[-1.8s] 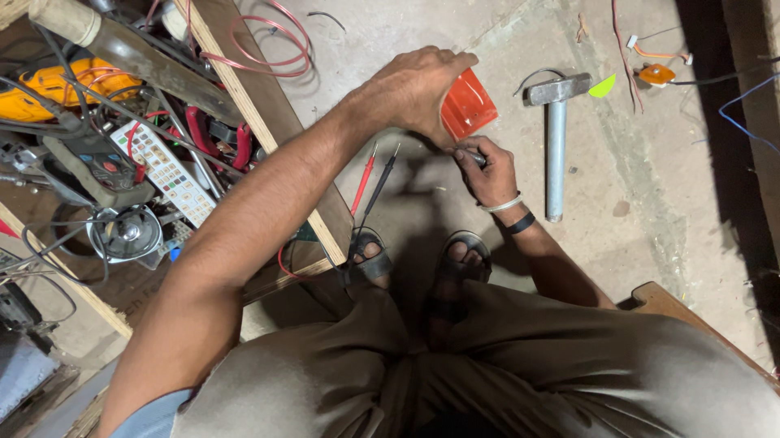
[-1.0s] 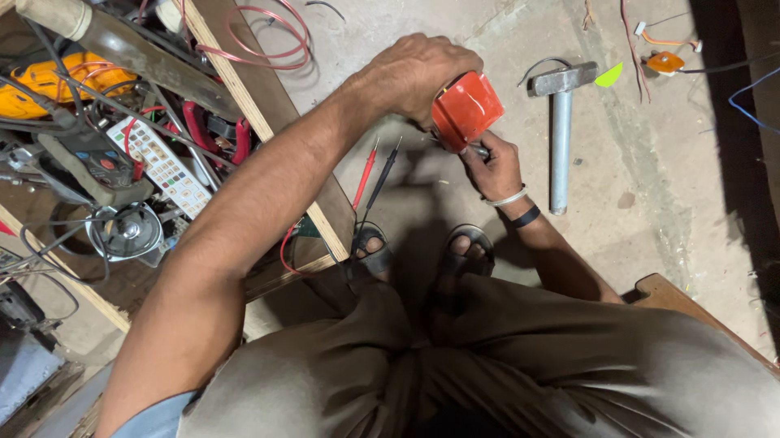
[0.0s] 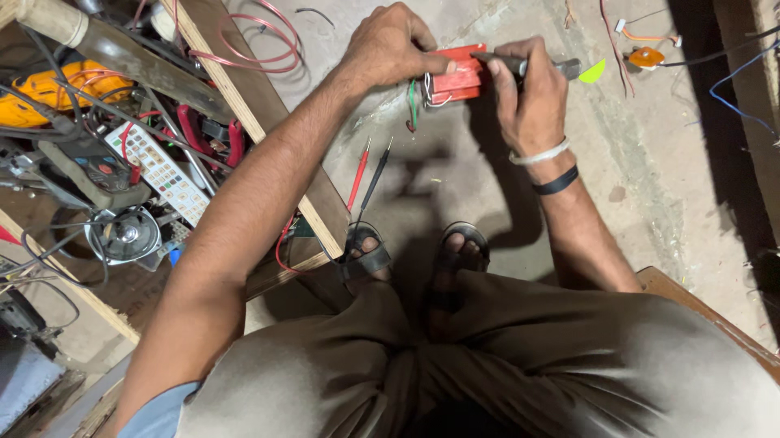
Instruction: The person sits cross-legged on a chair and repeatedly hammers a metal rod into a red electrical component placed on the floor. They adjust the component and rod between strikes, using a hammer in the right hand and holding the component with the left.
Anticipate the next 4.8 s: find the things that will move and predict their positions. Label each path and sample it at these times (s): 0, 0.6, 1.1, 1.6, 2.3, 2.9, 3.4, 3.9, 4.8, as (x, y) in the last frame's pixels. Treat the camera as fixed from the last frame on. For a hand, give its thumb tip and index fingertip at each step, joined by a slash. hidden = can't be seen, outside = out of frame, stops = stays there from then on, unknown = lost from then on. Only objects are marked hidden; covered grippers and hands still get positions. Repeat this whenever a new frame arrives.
red electrical component with wires: (456, 74) (458, 74) (460, 68) (460, 68) (460, 68) (460, 68) (460, 68) (472, 61) (471, 58)
hammer with metal handle: (555, 97) (555, 97) (555, 97) (555, 97) (550, 111) (625, 71) (588, 90) (599, 108) (745, 212)
pointed metal rod: (506, 62) (565, 72) outside (450, 43) (460, 23) (472, 38) (469, 43) (469, 44) (473, 54)
left hand: (441, 67)/(428, 54) (457, 41)/(465, 42) (434, 14)/(435, 2) (445, 37)/(463, 17) (468, 38)/(453, 30) (468, 55)/(479, 35) (465, 53)/(474, 32) (473, 81)/(480, 21) (456, 81)/(466, 33)
right hand: (492, 57)/(503, 52) (539, 74)/(573, 46) outside (470, 57)/(472, 42) (526, 127)/(556, 113) (580, 100)/(570, 89) (546, 122)/(547, 113) (586, 112)/(561, 124) (551, 175)/(559, 158)

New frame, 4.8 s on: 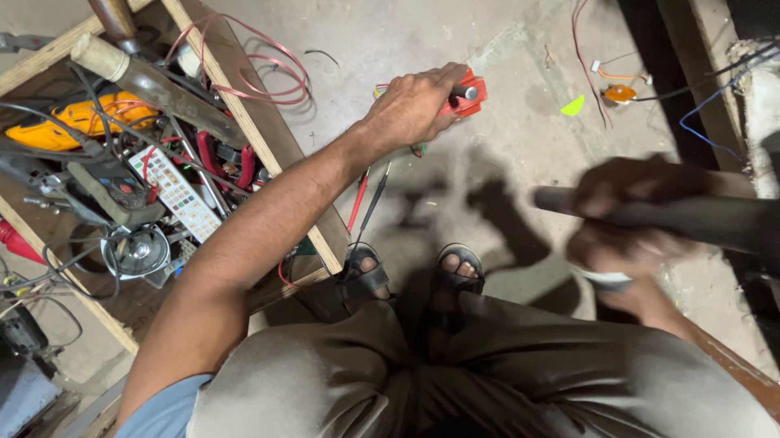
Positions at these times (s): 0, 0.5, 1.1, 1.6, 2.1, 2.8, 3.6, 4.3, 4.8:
red electrical component with wires: (461, 95) (464, 98) (456, 112) (452, 110) (459, 112) (452, 78) (428, 100) (427, 111) (426, 121)
hammer with metal handle: (695, 219) (523, 149) (521, 166) stops
pointed metal rod: (463, 92) (469, 105) (457, 146) (448, 146) (452, 147) (488, 102) (477, 120) (473, 138) (475, 141)
left hand: (448, 115)/(456, 75) (450, 125)/(456, 52) (446, 148)/(428, 88) (431, 139)/(428, 88) (439, 136)/(442, 83) (450, 116)/(431, 72) (420, 132)/(424, 63) (413, 150)/(431, 71) (433, 144)/(435, 82)
right hand: (533, 195)/(540, 180) (519, 150)/(537, 150) (452, 146)/(451, 167) (450, 154)/(445, 176) (447, 143)/(446, 161) (481, 114)/(466, 137) (470, 123)/(488, 112) (470, 138)/(472, 130) (471, 145)/(470, 133)

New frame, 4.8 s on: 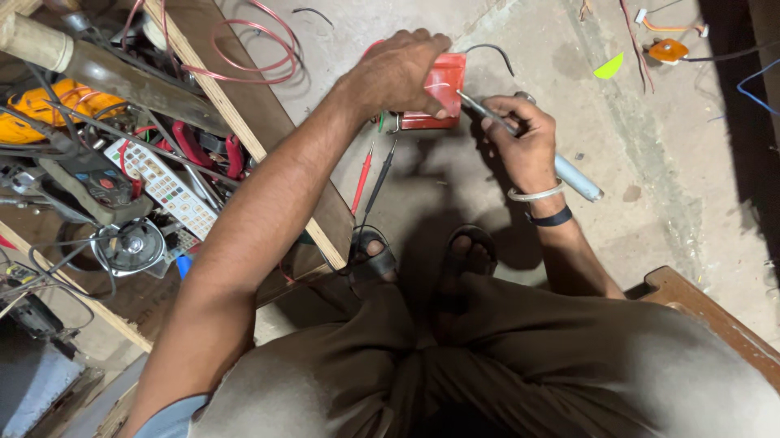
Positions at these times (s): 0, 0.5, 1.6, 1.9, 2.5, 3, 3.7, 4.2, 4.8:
hammer with metal handle: (551, 158) (551, 158) (551, 158) (551, 158) (538, 146) (532, 139) (595, 115) (637, 138) (547, 120)
pointed metal rod: (490, 114) (520, 97) (461, 128) (476, 136) (485, 134) (487, 107) (491, 135) (482, 137) (481, 128)
left hand: (441, 119)/(445, 43) (410, 130)/(415, 57) (411, 125)/(421, 56) (421, 125)/(421, 54) (460, 70)/(461, 54) (451, 59)/(453, 51) (459, 85)/(466, 61) (456, 81)/(463, 61) (414, 128)/(436, 33)
right hand: (485, 119)/(485, 105) (509, 105)/(519, 86) (481, 83)/(481, 72) (482, 78)/(484, 62) (492, 83)/(495, 32) (510, 147)/(525, 118) (593, 124)/(563, 112) (640, 148)/(598, 115) (542, 108)/(544, 121)

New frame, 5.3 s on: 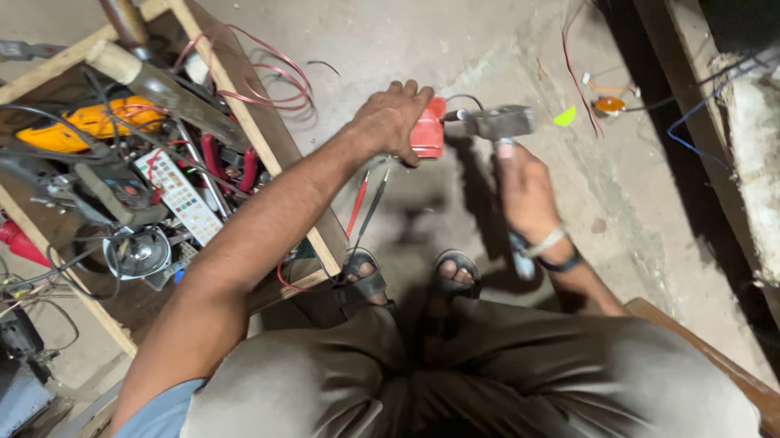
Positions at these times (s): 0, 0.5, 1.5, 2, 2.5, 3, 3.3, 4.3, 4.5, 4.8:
red electrical component with wires: (424, 128) (426, 120) (435, 110) (433, 105) (435, 105) (434, 104) (435, 97) (426, 96) (427, 102) (428, 107)
hammer with metal handle: (507, 164) (517, 178) (518, 162) (496, 144) (650, 169) (716, 210) (503, 162) (529, 169) (603, 154) (522, 145)
left hand: (412, 161)/(426, 90) (411, 159)/(427, 90) (425, 145)/(425, 69) (421, 148)/(422, 67) (421, 146)/(430, 66) (418, 144)/(430, 63) (424, 140)/(430, 56) (412, 136)/(430, 54) (409, 140)/(429, 62) (408, 146)/(429, 66)
right hand: (508, 137)/(496, 158) (597, 103)/(596, 88) (507, 159)/(518, 156) (499, 138)/(480, 151) (607, 136)/(575, 130) (740, 167)/(670, 157) (502, 151)/(488, 171) (524, 177)/(532, 188) (616, 155)/(590, 177) (547, 140)/(513, 163)

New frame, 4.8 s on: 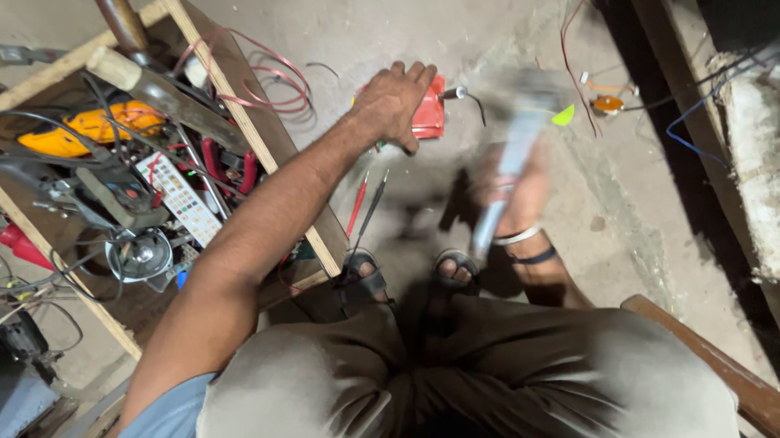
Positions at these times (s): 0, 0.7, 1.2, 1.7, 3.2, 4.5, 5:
red electrical component with wires: (425, 108) (427, 111) (424, 106) (428, 124) (427, 129) (401, 108) (401, 131)
hammer with metal handle: (518, 146) (533, 153) stops
pointed metal rod: (452, 94) (452, 94) (432, 84) hidden (504, 102) hidden hidden
left hand: (407, 147)/(427, 69) (412, 147)/(432, 71) (428, 151)/(423, 100) (416, 136)/(433, 96) (440, 113)/(438, 92) (413, 92)/(405, 80) (415, 99)/(410, 99)
right hand: (543, 140)/(509, 163) (535, 87)/(500, 74) (438, 74)/(438, 104) (379, 109)/(387, 121) (499, 110)/(499, 141) unknown

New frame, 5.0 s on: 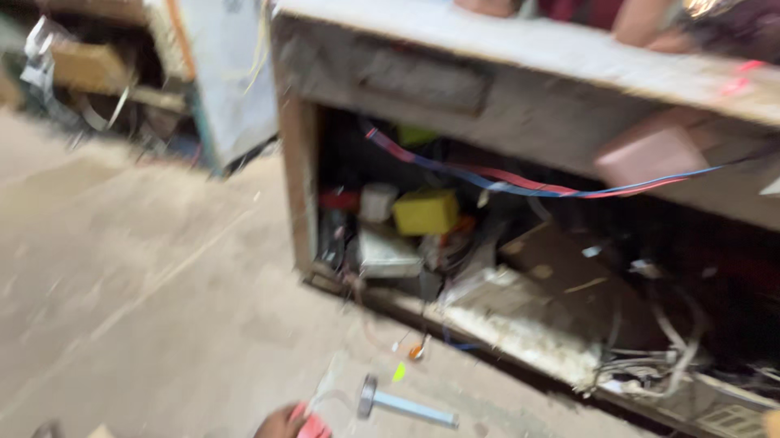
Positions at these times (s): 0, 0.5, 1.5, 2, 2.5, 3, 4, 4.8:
red electrical component with wires: (312, 426) (333, 403) (328, 421) (326, 424) (321, 406) (324, 388) (321, 383) (317, 388)
hammer with metal handle: (400, 405) (400, 405) (400, 405) (400, 405) (400, 405) (400, 405) (400, 405) (399, 381)
pointed metal rod: hidden (406, 363) (357, 359) (365, 349) (365, 370) (353, 371) (345, 365) (305, 368)
left hand: (311, 395)/(311, 398) (330, 410)/(330, 381) (330, 425)/(324, 394) (329, 431)/(325, 398) (334, 432)/(318, 378) (338, 412)/(320, 363) (327, 401)/(324, 365) (316, 371)/(313, 362)
right hand: (370, 437)/outside (416, 355)/(418, 371) (331, 358)/(332, 363) (376, 330)/(371, 351) (381, 331)/(376, 352) (368, 342)/(361, 360) (360, 339)/(353, 358) (377, 380)/(388, 362)

